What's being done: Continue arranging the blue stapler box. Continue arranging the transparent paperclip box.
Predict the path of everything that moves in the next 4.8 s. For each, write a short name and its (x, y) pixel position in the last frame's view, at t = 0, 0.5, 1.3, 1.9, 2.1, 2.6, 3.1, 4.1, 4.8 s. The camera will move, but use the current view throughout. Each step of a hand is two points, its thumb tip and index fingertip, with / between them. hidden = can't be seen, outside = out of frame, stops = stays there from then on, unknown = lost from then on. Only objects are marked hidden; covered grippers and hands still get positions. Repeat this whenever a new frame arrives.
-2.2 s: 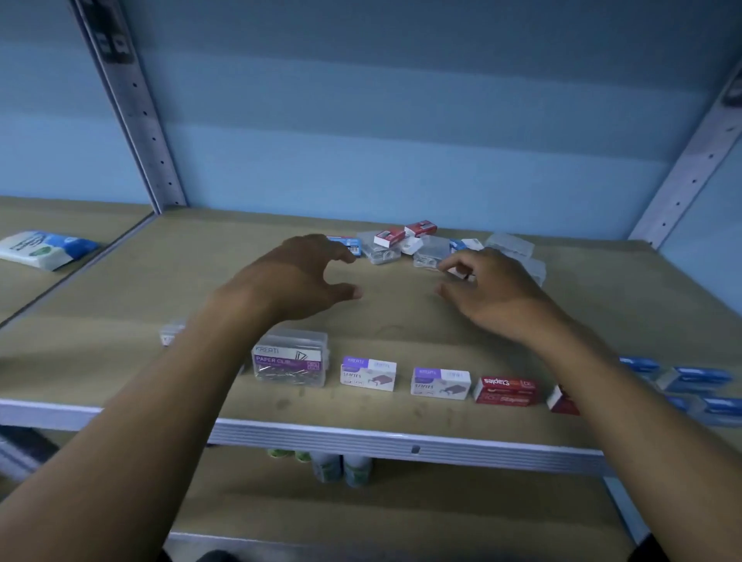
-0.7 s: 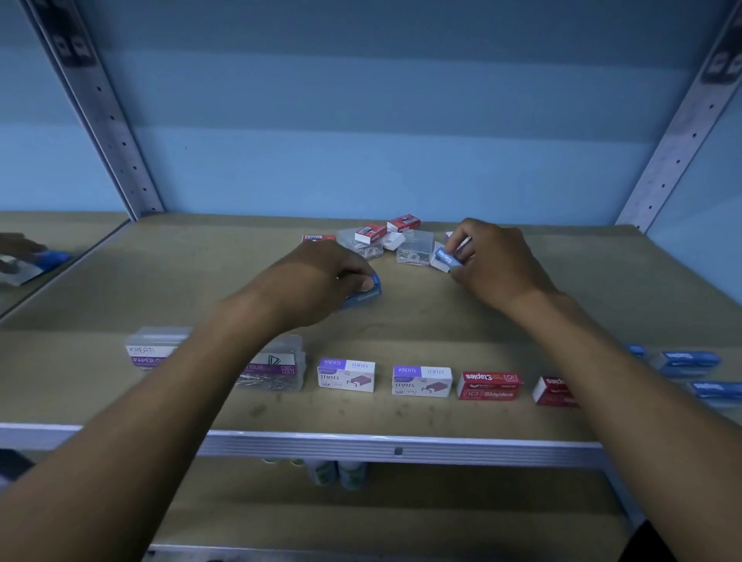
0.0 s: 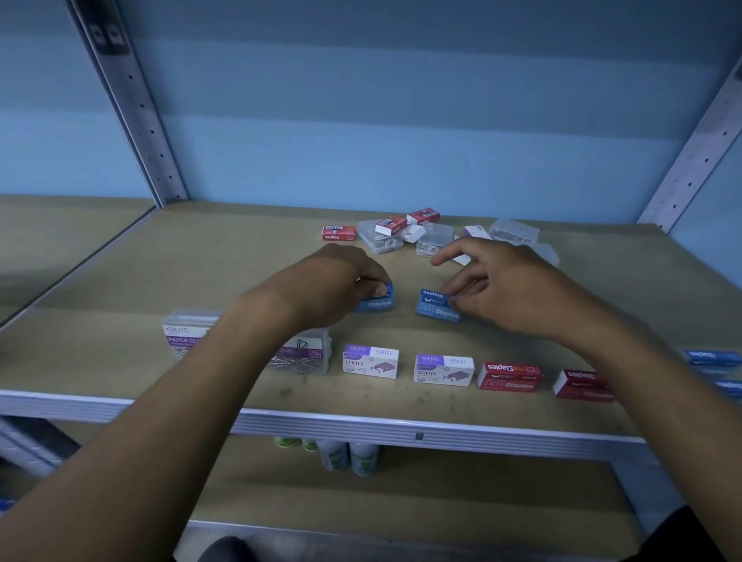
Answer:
blue staple box: (376, 299) (376, 309) (472, 295) (585, 314) (600, 319) (613, 324) (605, 324) stops
blue staple box: (438, 306) (436, 312) (553, 297) (688, 319) (703, 326) (722, 330) (697, 329) stops
transparent paperclip box: (435, 240) (435, 240) (435, 240) (435, 240) (435, 240) (435, 240) (435, 240) (444, 253) (432, 254)
transparent paperclip box: (545, 254) (545, 254) (545, 254) (545, 254) (545, 254) (545, 254) (545, 254) (538, 267) (536, 265)
left hand: (380, 282)/(390, 283) (386, 290)/(392, 279) (473, 290)/(480, 283) (585, 310)/(589, 304) (605, 312)/(607, 305) (624, 318)/(622, 308) (512, 295)/(521, 263) (447, 275)/(442, 235) (467, 231)/(402, 240)
right hand: (452, 301)/(431, 266) (442, 309)/(432, 287) (551, 293)/(539, 283) (668, 317)/(653, 303) (682, 326)/(668, 310) (689, 329)/(678, 315) (617, 281)/(602, 275) (531, 287)/(534, 262) (544, 254)/(536, 251)

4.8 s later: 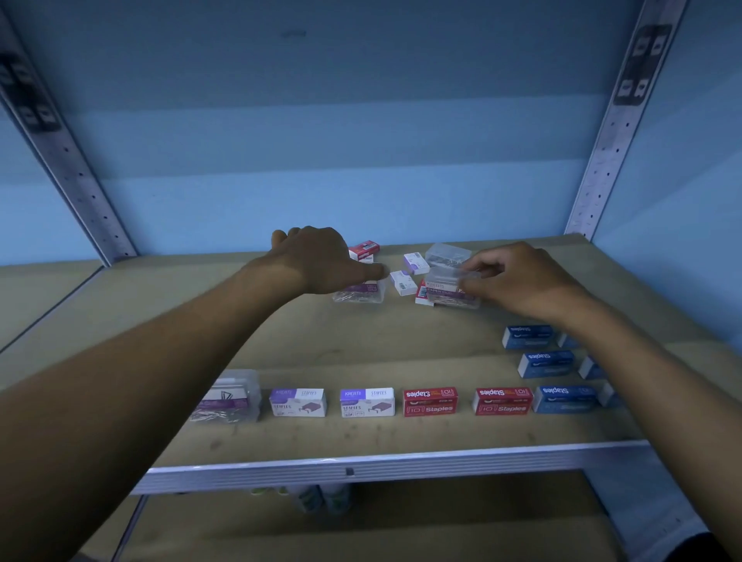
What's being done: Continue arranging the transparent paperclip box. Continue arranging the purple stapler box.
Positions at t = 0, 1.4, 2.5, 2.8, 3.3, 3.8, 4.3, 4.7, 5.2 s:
transparent paperclip box: (359, 290) (305, 331) (139, 348) (147, 355) (149, 359) (150, 351) stops
transparent paperclip box: (453, 290) (394, 323) (209, 347) (209, 352) (208, 356) (212, 350) stops
purple and white staple box: (354, 273) (354, 273) (354, 273) (354, 273) (354, 273) (354, 273) (354, 273) (354, 273) (363, 290)
left hand: (386, 265)/(331, 278) (309, 328)/(315, 305) (148, 339)/(166, 311) (156, 344)/(175, 318) (160, 351)/(180, 326) (169, 340)/(182, 307) (252, 312)/(259, 289) (350, 308)/(346, 273) (386, 287)/(354, 298)
right hand: (460, 279)/(455, 276) (396, 319)/(391, 298) (230, 333)/(228, 312) (230, 340)/(230, 316) (232, 345)/(232, 322) (229, 333)/(237, 313) (315, 313)/(309, 311) (392, 294)/(397, 264) (402, 297)/(389, 284)

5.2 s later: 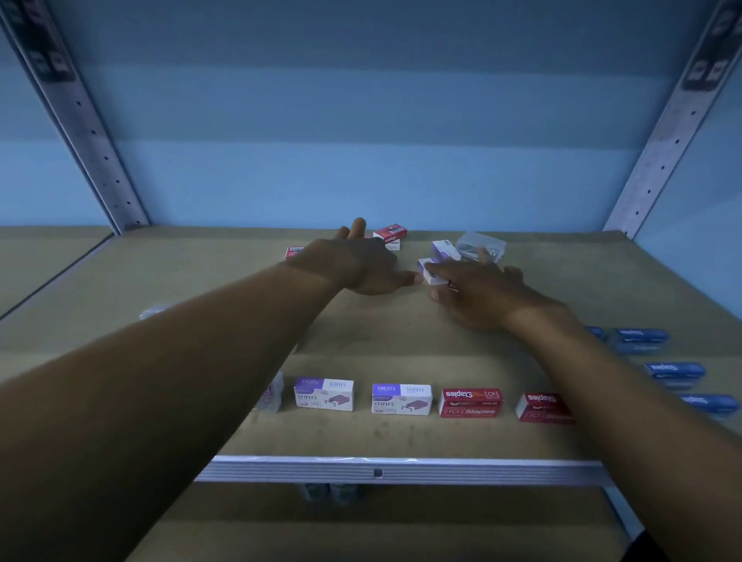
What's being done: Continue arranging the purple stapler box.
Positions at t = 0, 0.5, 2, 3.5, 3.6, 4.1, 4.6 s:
purple and white staple box: (391, 280) (402, 296) (383, 326) (375, 352) (371, 351) (341, 356) (334, 361)
purple and white staple box: (431, 271) (432, 290) (443, 330) (442, 350) (439, 346) (406, 359) (398, 365)
left hand: (418, 274)/(380, 284) (387, 293)/(400, 292) (365, 307)/(376, 320) (363, 337)/(378, 330) (361, 336)/(374, 326) (330, 347)/(340, 334) (324, 355)/(334, 340)
right hand: (434, 285)/(419, 271) (431, 296)/(433, 292) (461, 318)/(431, 317) (450, 348)/(437, 335) (446, 342)/(436, 333) (412, 358)/(403, 343) (403, 361)/(393, 350)

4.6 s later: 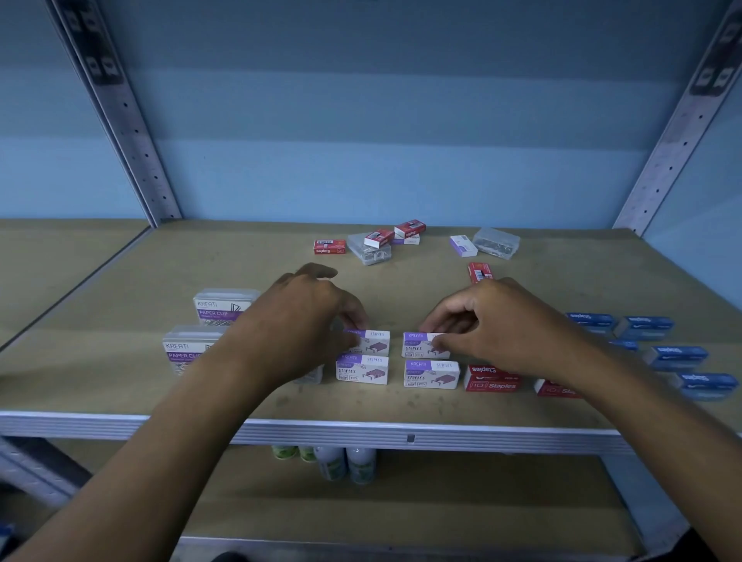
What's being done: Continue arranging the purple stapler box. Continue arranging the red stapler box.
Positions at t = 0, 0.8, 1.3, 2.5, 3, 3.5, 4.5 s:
purple and white staple box: (366, 342) (381, 337) stops
red staple box: (378, 238) (384, 233) (387, 231) (418, 259) (417, 306) (419, 312) (423, 309)
red staple box: (480, 272) (480, 272) (480, 271) (475, 276) (476, 303) (474, 311) (470, 309)
left hand: (360, 334)/(368, 322) (392, 268)/(399, 246) (396, 235)/(391, 224) (425, 256)/(417, 247) (393, 292)/(415, 294) (412, 304)/(421, 269) (430, 315)/(438, 309)
right hand: (431, 341)/(422, 331) (505, 270)/(473, 264) (476, 278)/(459, 265) (475, 280)/(470, 268) (480, 290)/(459, 288) (474, 290)/(463, 282) (473, 309)/(458, 299)

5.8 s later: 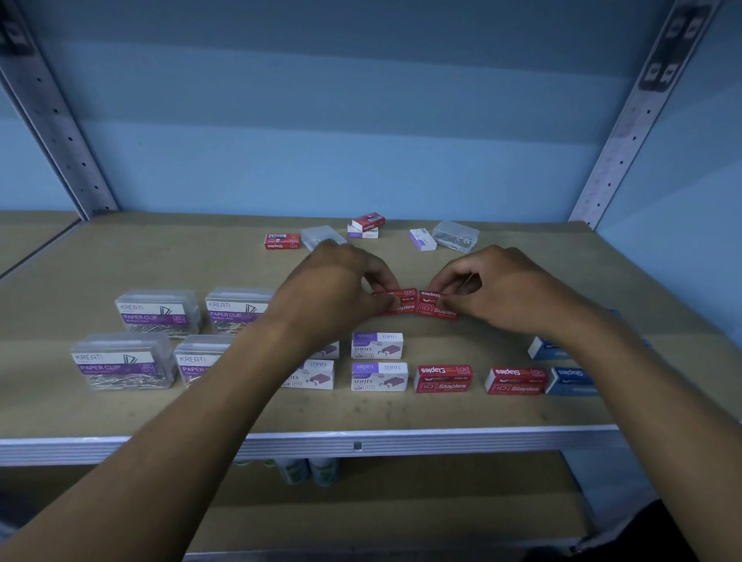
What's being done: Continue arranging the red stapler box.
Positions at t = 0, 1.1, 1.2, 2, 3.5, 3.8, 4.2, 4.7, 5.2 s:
red staple box: (399, 301) (448, 345) stops
red staple box: (437, 305) (497, 344) stops
red staple box: (283, 241) (283, 241) (283, 241) (283, 241) (289, 236) (302, 232) (341, 244) (358, 289) (356, 309)
red staple box: (368, 221) (368, 221) (368, 221) (368, 221) (360, 225) (370, 226) (401, 255) (408, 293) (411, 309)
left hand: (398, 295)/(397, 286) (451, 342)/(449, 325) (452, 344)/(448, 326) (414, 288)/(400, 263) (284, 233)/(294, 231) (308, 227)/(303, 228) (335, 226)/(349, 227) (354, 267)/(372, 274) (353, 293)/(371, 298)
right hand: (441, 302)/(429, 294) (500, 338)/(486, 334) (499, 339)/(486, 334) (458, 291)/(446, 288) (351, 230)/(356, 222) (372, 228)/(371, 225) (410, 250)/(394, 249) (415, 280)/(393, 278) (416, 303)/(395, 299)

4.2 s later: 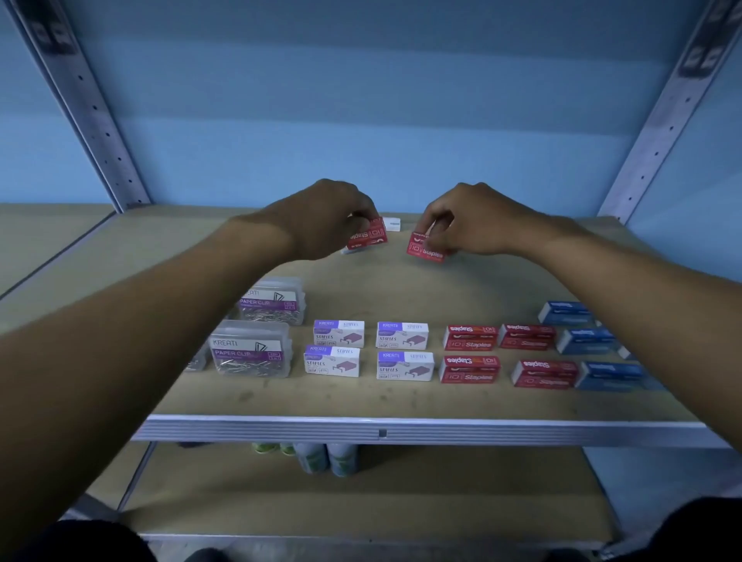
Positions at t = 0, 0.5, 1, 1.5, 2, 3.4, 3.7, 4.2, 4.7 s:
red staple box: (366, 234) (384, 279) (382, 299) (380, 299) (393, 279) (414, 298) (457, 303) (462, 309) (457, 311)
red staple box: (425, 247) (434, 284) (437, 301) (437, 301) (436, 302) (459, 299) (502, 305) (506, 310) (508, 312)
left hand: (361, 217)/(374, 218) (380, 257)/(398, 265) (378, 283)/(395, 289) (388, 294)/(395, 273) (403, 284)/(398, 276) (419, 291)/(421, 284) (461, 293)/(464, 287) (470, 297)/(473, 292) (459, 281)/(451, 273)
right hand: (436, 242)/(419, 241) (441, 271)/(419, 269) (441, 295)/(420, 290) (439, 294)/(420, 287) (439, 295)/(421, 289) (469, 290)/(454, 286) (513, 296)/(499, 293) (519, 302)/(503, 299) (512, 282)/(503, 277)

